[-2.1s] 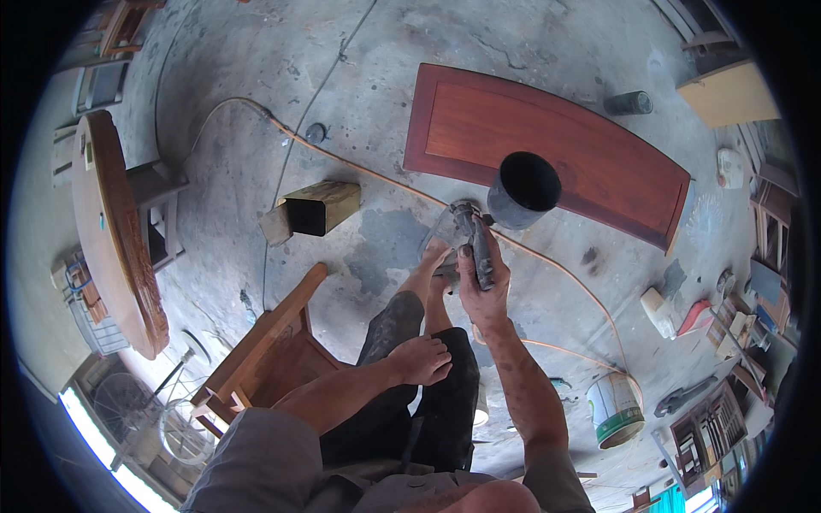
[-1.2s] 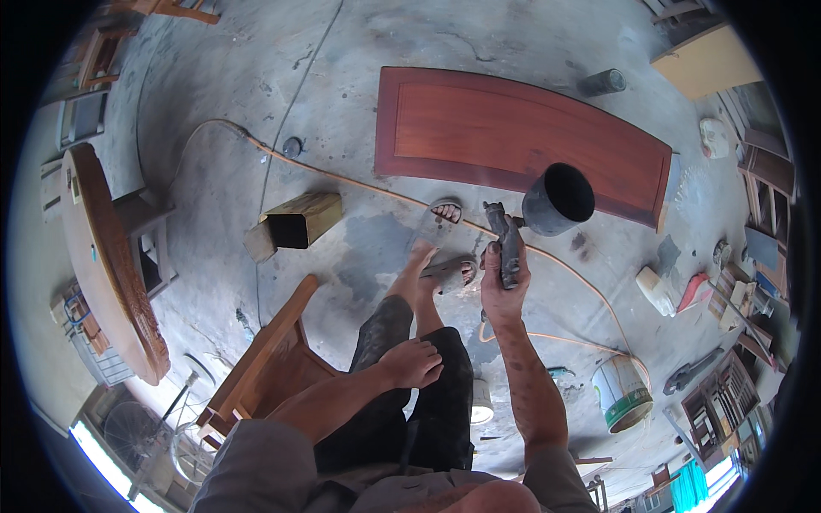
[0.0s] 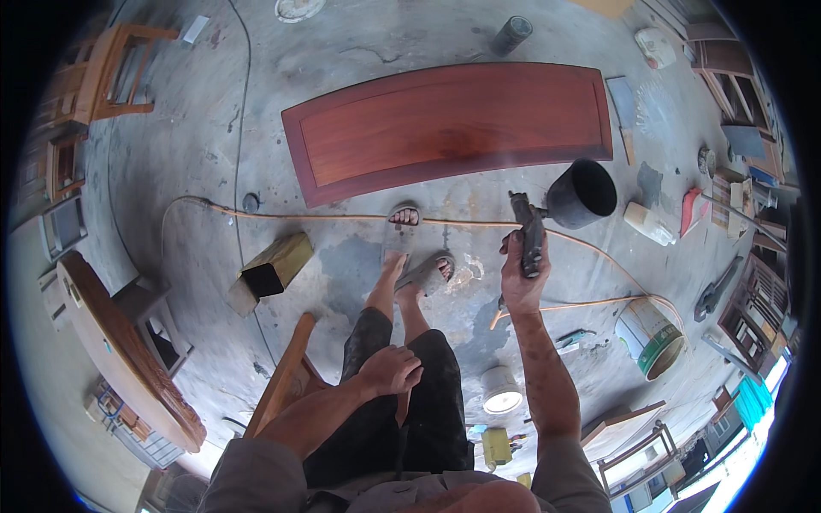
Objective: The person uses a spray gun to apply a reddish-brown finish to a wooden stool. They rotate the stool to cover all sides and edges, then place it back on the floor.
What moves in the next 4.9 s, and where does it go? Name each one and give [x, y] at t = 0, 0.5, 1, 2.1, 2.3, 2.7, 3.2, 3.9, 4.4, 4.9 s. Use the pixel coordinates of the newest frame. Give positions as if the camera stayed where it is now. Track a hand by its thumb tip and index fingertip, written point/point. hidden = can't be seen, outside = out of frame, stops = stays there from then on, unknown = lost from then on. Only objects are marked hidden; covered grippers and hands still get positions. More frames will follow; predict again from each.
spray gun with black cup: [531, 223] [479, 231] [574, 219] [583, 224] [580, 222] [619, 194] [617, 203] [574, 185] [607, 199] [563, 216]
left hand: [418, 371]/[414, 369] [415, 367]/[411, 364] [412, 365]/[405, 363] [400, 358]/[395, 355] [400, 355]/[396, 353] [398, 353]/[394, 350] [400, 352]/[395, 350] [401, 355]/[398, 351] [404, 357]/[400, 354] [412, 361]/[407, 358]
right hand: [513, 236]/[529, 211] [461, 250]/[472, 219] [560, 225]/[563, 209] [568, 228]/[575, 212] [568, 226]/[573, 211] [607, 194]/[610, 182] [605, 202]/[607, 192] [558, 192]/[566, 173] [592, 203]/[599, 187] [547, 228]/[558, 205]

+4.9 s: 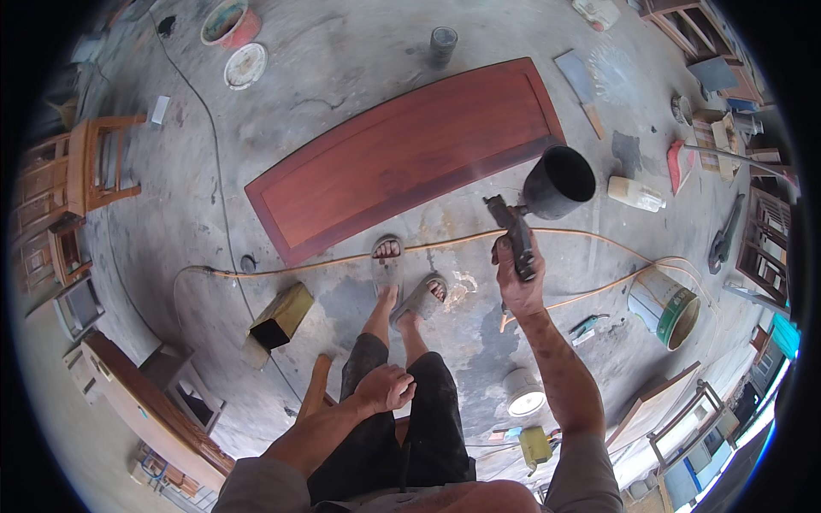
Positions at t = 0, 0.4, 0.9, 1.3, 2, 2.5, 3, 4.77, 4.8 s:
spray gun with black cup: [516, 224] [550, 209] [509, 236] [432, 265] [356, 282] [386, 250] [334, 261] [422, 274] [415, 276]
left hand: [412, 386]/[408, 384] [416, 388]/[412, 385] [419, 389]/[413, 389] [389, 388]/[387, 378] [359, 405]/[345, 391] [353, 405]/[342, 390] [352, 406]/[343, 389] [342, 403]/[334, 391] [342, 403]/[334, 391]
right hand: [500, 242]/[510, 213] [536, 221]/[541, 198] [493, 254]/[504, 226] [421, 288]/[428, 254] [350, 304]/[353, 273] [369, 267]/[381, 235] [326, 282]/[328, 249] [404, 289]/[416, 265] [399, 292]/[411, 267]

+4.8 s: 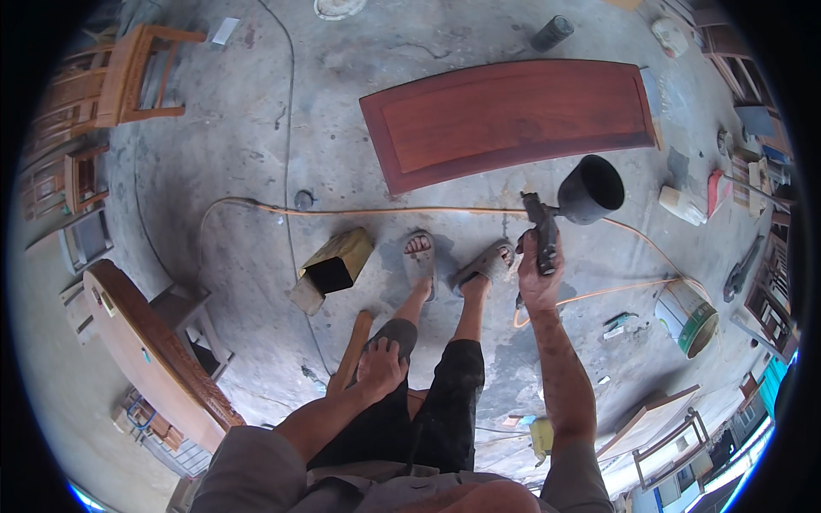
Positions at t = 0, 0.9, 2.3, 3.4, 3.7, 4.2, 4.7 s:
spray gun with black cup: [544, 222] [473, 243] [584, 202] [659, 208] [607, 259] [637, 261] [636, 241]
reddish-brown wooden stool: [509, 118] [509, 118] [509, 118] [509, 118] [509, 118] [520, 107] [517, 98]
left hand: [402, 361]/[394, 347] [405, 363]/[397, 347] [401, 361]/[394, 345] [390, 351]/[383, 335] [390, 337]/[384, 315] [437, 154]/[442, 113] [417, 128]/[427, 90]
right hand: [528, 234]/[537, 213] [461, 264]/[469, 234] [569, 209]/[575, 190] [651, 206]/[641, 199] [592, 265]/[611, 252] [624, 269]/[638, 254] [627, 247]/[638, 233]

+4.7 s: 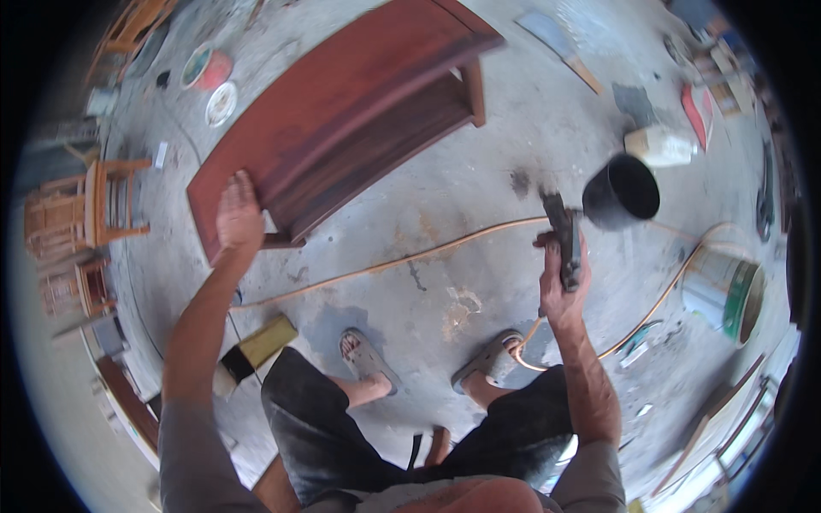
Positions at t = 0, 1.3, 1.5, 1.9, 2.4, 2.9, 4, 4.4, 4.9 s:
spray gun with black cup: [567, 226] [515, 143] [533, 165] [573, 133] [546, 163] [550, 100] [545, 155] [540, 162] [554, 110]
reddish-brown wooden stool: [346, 126] [318, 122] [334, 113] [327, 102] stops
left hand: [255, 207]/[239, 170] [260, 189]/[241, 164] [241, 176]/[231, 141] [215, 151]/[203, 110] stops
right hand: [552, 243]/[566, 211] [504, 168]/[504, 141] [516, 182]/[526, 151] [556, 148]/[559, 116] [531, 173]/[532, 150] [529, 114]/[531, 86] [530, 164]/[534, 140] [525, 171]/[528, 152] [535, 118]/[536, 87]

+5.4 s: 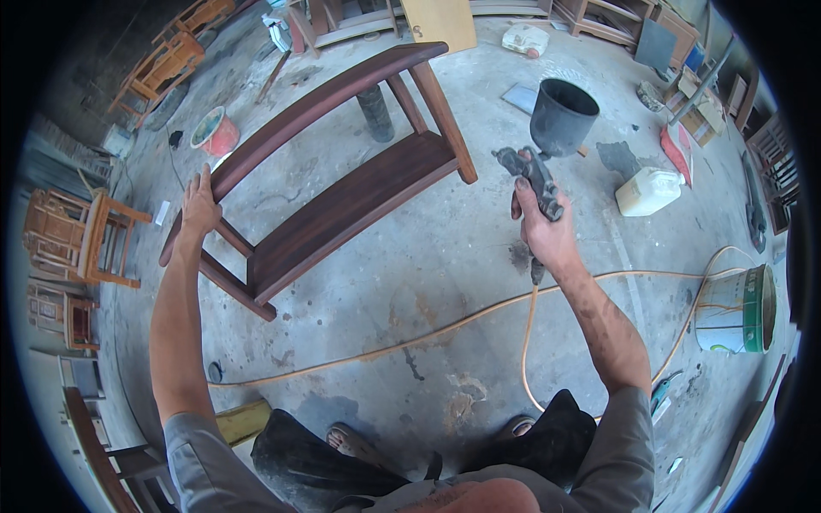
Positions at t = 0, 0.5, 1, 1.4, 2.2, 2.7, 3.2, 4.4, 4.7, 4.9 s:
spray gun with black cup: [535, 172] [466, 248] [266, 307] [272, 322] [272, 287] [262, 277] [261, 281] [320, 349] [323, 343] [360, 317]
reddish-brown wooden stool: [325, 176] [311, 184] [301, 185] [300, 187] [308, 185] [309, 185] [310, 186] [310, 184] [317, 180] [322, 181]
left hand: [209, 207]/[203, 164] [226, 188]/[220, 151] [232, 179]/[227, 138] [242, 173]/[236, 132] [230, 175]/[226, 138] unknown
right hand: [518, 182]/[516, 163] [462, 271]/[460, 243] [267, 335]/[259, 297] [277, 346]/[266, 315] [269, 305]/[266, 280] [259, 296]/[256, 269] [259, 298]/[255, 271] [328, 372]/[313, 342] [329, 366]/[316, 335] [362, 344]/[353, 311]

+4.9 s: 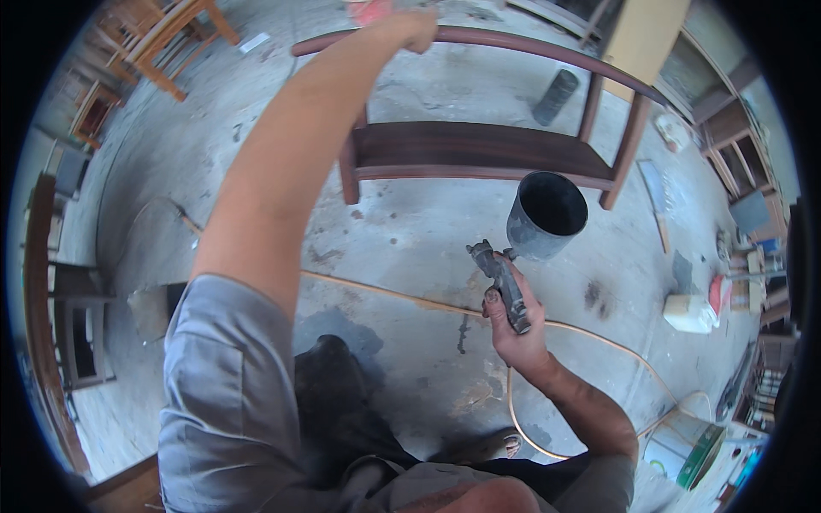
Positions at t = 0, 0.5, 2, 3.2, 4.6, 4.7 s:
spray gun with black cup: [502, 271] [636, 213] [622, 183] [642, 287] [671, 189] [672, 188]
left hand: [414, 45]/[420, 25] [393, 50]/[415, 5] [391, 62]/[408, 15] [382, 54]/[400, 11] [410, 50]/[427, 18] [409, 49]/[426, 19]
right hand: [487, 298]/[496, 261] [622, 217]/[630, 199] [609, 183]/[616, 173] [633, 286]/[630, 279] [654, 189]/[652, 189] [656, 188]/[653, 187]

